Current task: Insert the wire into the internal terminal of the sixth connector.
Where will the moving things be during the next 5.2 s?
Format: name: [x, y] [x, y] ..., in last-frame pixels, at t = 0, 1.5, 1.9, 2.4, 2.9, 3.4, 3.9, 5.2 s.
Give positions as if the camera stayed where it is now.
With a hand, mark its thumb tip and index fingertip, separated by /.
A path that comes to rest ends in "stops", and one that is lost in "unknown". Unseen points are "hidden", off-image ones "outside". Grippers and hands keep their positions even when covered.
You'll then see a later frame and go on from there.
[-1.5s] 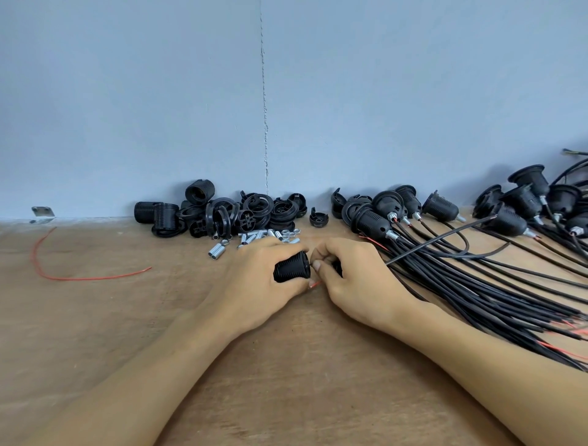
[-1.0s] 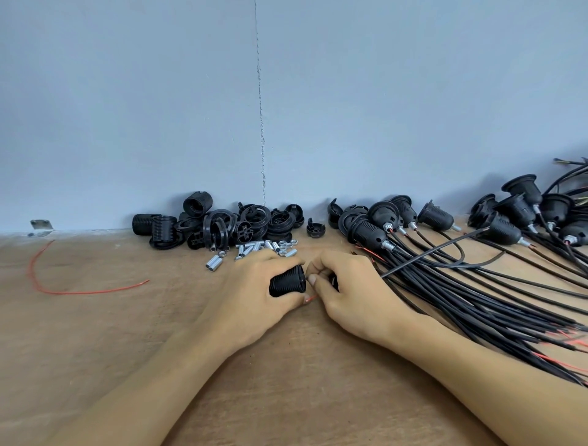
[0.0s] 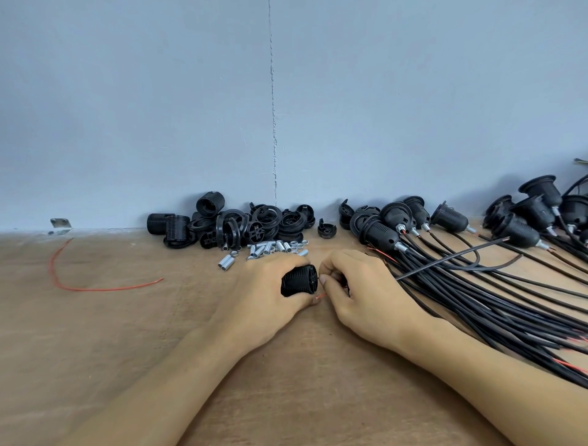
black threaded socket body: [300, 280] [295, 275] [288, 270] [290, 273] [294, 274] [297, 274] [301, 275] [298, 282]
left hand: [319, 294]/[312, 269] [313, 284]/[307, 266] [312, 277]/[302, 265] [304, 289]/[298, 258] [311, 290]/[305, 260] [313, 289]/[311, 265] [303, 287]/[316, 263] [318, 295]/[318, 270]
right hand: [324, 278]/[322, 281] [319, 276]/[315, 271] [316, 285]/[317, 280] [317, 276]/[316, 282] [314, 279]/[318, 290] [315, 288]/[321, 296] [317, 284]/[323, 291] [321, 281]/[320, 284]

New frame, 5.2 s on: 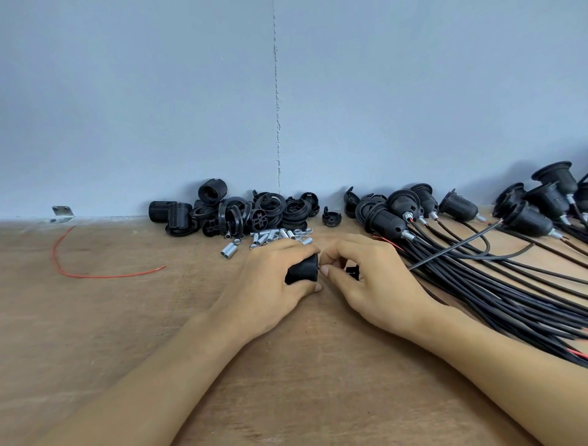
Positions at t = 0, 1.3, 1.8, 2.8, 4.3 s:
black threaded socket body: [302, 270] [297, 259] [295, 247] [307, 251] [301, 256]
black socket end cap: [353, 272] [356, 258] [344, 259] [324, 256] [322, 261]
black two-core cable: [441, 253] [441, 257] [474, 252] [461, 261] [458, 263]
left hand: [322, 283]/[323, 258] [321, 267]/[305, 241] [319, 258]/[313, 228] [337, 269]/[314, 241] [342, 272]/[305, 246]
right hand: [326, 270]/[325, 272] [324, 267]/[323, 245] [343, 254]/[337, 258] [321, 246]/[314, 261] [323, 253]/[319, 269]

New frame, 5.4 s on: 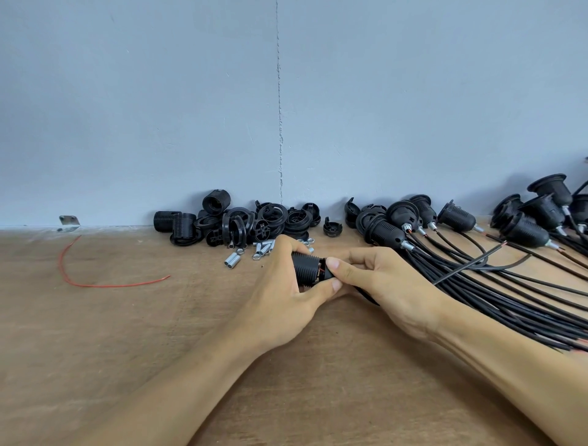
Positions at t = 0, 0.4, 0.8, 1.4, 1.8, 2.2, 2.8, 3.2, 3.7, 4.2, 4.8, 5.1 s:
black two-core cable: [454, 272] [462, 275] [470, 276] [472, 272] [452, 285] [446, 287] [445, 288] [446, 289] [445, 291] [446, 293] [439, 273] [435, 273]
left hand: [339, 280]/[310, 259] [345, 276]/[310, 253] [337, 281]/[313, 259] [349, 298]/[316, 267] [346, 277]/[311, 262] [333, 262]/[309, 260] [345, 274]/[321, 250] [346, 275]/[319, 267] [341, 266]/[319, 273] [329, 275]/[315, 283] [321, 276]/[325, 253] [316, 269]/[310, 251]
right hand: [330, 262]/[320, 273] [331, 258]/[314, 259] [335, 260]/[320, 261] [334, 270]/[319, 269] [330, 291]/[312, 263] [322, 281]/[312, 251] [334, 282]/[321, 252] [333, 292]/[313, 264] [321, 293]/[313, 255] [316, 299]/[306, 263] [342, 275]/[319, 247] [341, 265]/[324, 247]

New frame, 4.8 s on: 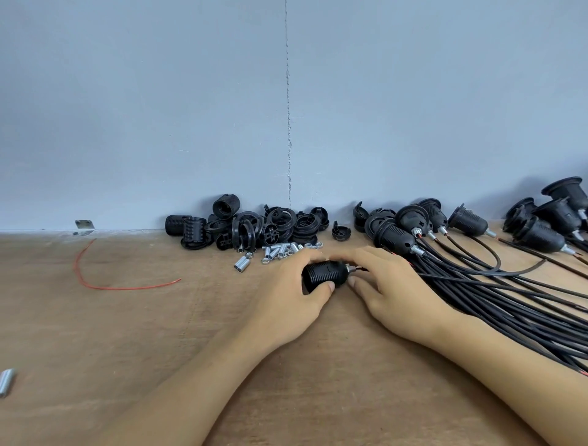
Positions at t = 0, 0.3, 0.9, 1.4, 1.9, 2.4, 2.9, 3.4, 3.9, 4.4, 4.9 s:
black threaded socket body: [320, 275] [317, 271] [314, 271] [316, 270] [338, 284] [335, 299] [338, 291] [341, 267] [337, 263] stops
black socket end cap: [341, 272] [339, 270] [333, 270] [335, 267] [359, 281] [360, 284] [361, 287] [361, 271] [359, 265] [363, 266] [363, 263]
black two-core cable: [450, 279] [446, 278] [433, 269] [436, 268] [463, 274] [454, 277] [470, 276] [472, 279] [473, 272] [474, 283] [477, 284]
black plastic shade ring: [307, 223] [307, 223] [305, 226] [306, 217] [329, 228] [322, 263] [306, 255] [321, 265] [319, 261] [324, 259] [327, 256]
left hand: [330, 281]/[334, 258] [325, 273]/[319, 255] [327, 275]/[317, 264] [326, 273]/[315, 262] [345, 300]/[327, 257] [337, 263]/[324, 250] [311, 250]/[302, 244] [328, 261]/[325, 248] [321, 245]/[332, 260] [325, 273]/[329, 237] [322, 264]/[331, 247]
right hand: [351, 280]/[328, 251] [350, 270]/[333, 251] [304, 234]/[298, 212] [308, 220]/[308, 214] [342, 218]/[335, 235] [334, 269]/[322, 266] [340, 304]/[330, 274] [341, 280]/[334, 248] [341, 277]/[335, 243] [344, 268]/[335, 246] [346, 264]/[341, 246]

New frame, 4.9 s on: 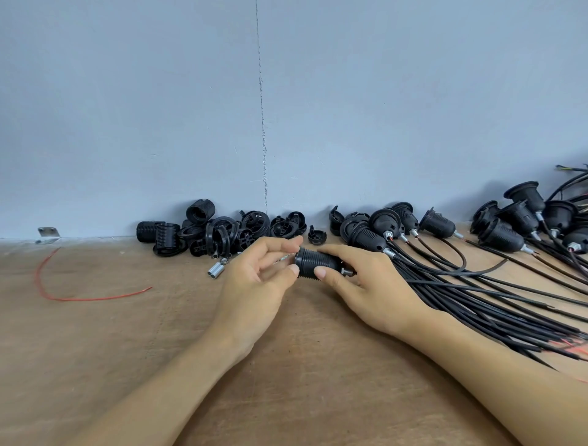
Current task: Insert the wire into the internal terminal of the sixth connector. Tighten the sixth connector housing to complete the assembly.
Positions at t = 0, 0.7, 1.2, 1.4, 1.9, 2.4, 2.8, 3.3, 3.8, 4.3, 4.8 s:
black threaded socket body: [313, 264] [316, 262] [313, 273] [312, 274] [311, 264] [311, 262] [314, 257] [312, 262] [315, 255] [309, 266] [319, 252]
black socket end cap: [335, 267] [337, 265] [334, 274] [334, 275] [333, 267] [333, 265] [337, 260] [335, 264] [338, 258] [332, 267] [342, 255]
black plastic shade ring: [299, 260] [296, 282] [293, 278] [289, 273] [295, 260] [295, 258] [302, 252] [297, 260] [303, 251] [296, 266] [305, 251]
left hand: [294, 268]/[302, 252] [294, 260]/[291, 259] [294, 261]/[297, 255] [287, 261]/[297, 251] [291, 270]/[313, 245] [292, 249]/[297, 264] [294, 264]/[293, 236] [298, 278]/[305, 240] [301, 272]/[305, 259] [286, 235]/[316, 248] [276, 237]/[312, 260]
right hand: [318, 267]/[314, 250] [318, 267]/[315, 248] [313, 278]/[307, 254] [313, 282]/[308, 255] [315, 268]/[311, 247] [320, 257]/[309, 248] [323, 253]/[317, 245] [322, 257]/[312, 246] [324, 253]/[319, 241] [316, 264]/[309, 250] [327, 252]/[322, 237]

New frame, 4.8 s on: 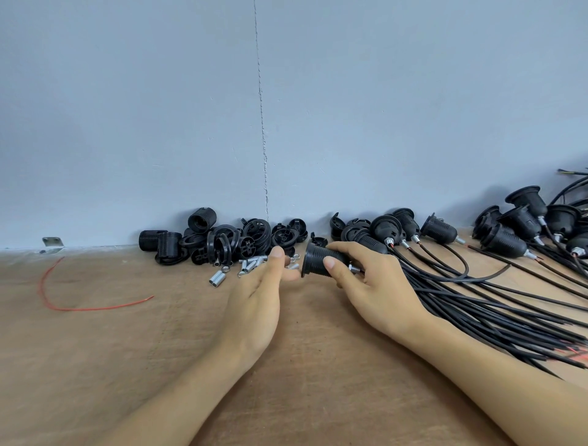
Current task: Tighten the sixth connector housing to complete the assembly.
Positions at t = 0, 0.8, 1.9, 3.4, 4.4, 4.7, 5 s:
black threaded socket body: [320, 260] [322, 261] [309, 282] [360, 214] [412, 223] stops
black socket end cap: [343, 263] [344, 262] [330, 281] [376, 223] [423, 233] stops
black two-core cable: [446, 293] [445, 291] [439, 291] [475, 286] [493, 272] stops
black plastic shade ring: [306, 259] [309, 260] [296, 283] [349, 210] [406, 219] stops
left hand: [276, 245]/[312, 268] [279, 244]/[319, 272] [275, 245]/[312, 264] [274, 249]/[306, 266] [319, 301]/[324, 304] [322, 301]/[323, 300] [315, 299]/[319, 303]
right hand: [328, 260]/[323, 245] [327, 260]/[324, 245] [315, 278]/[307, 263] [369, 228]/[369, 199] [323, 290]/[313, 286] [320, 283]/[312, 276] [313, 256]/[316, 240]

